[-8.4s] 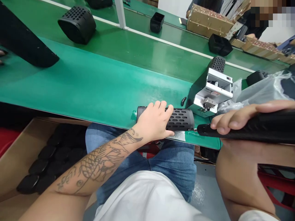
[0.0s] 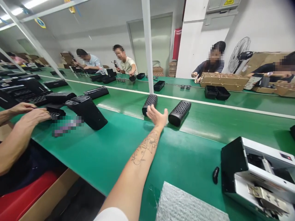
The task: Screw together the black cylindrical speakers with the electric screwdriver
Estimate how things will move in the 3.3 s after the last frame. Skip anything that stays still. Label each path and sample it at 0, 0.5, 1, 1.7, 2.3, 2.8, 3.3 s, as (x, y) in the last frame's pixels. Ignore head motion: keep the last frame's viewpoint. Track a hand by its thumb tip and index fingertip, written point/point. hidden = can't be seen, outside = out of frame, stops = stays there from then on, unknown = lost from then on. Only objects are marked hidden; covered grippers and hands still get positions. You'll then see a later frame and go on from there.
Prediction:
black cylindrical speaker: (149, 104) (151, 111) outside outside outside outside outside
left hand: (166, 110)/(153, 105) (150, 121)/(137, 113) outside/(169, 184) outside/(170, 186) outside/(171, 187) outside/(171, 190) outside/(171, 192)

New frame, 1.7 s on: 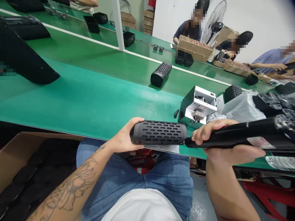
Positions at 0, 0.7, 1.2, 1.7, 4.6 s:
black electric screwdriver: (244, 135) (233, 135) (239, 103) hidden (144, 144)
left hand: (143, 145)/(143, 120) (144, 147)/(144, 121) (145, 148)/(144, 122) (146, 148)/(144, 121) (150, 151)/(145, 124)
right hand: (257, 154)/(214, 128) (268, 151)/(216, 131) (250, 102)/(223, 101) unknown

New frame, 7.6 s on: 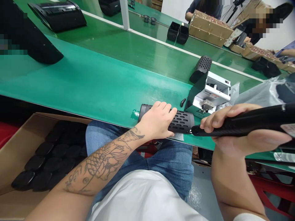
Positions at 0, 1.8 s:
left hand: (172, 133)/(173, 114) (165, 108)/(158, 112)

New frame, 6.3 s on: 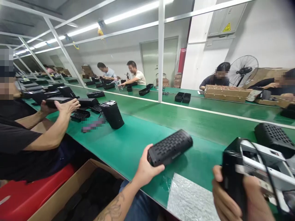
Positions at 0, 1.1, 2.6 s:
black electric screwdriver: (234, 181) (203, 183) hidden
black cylindrical speaker: (170, 149) (190, 117) hidden
left hand: (162, 166)/(152, 145) (162, 128)/(158, 121) unknown
right hand: (242, 173)/(215, 180) (201, 159)/(190, 160) unknown

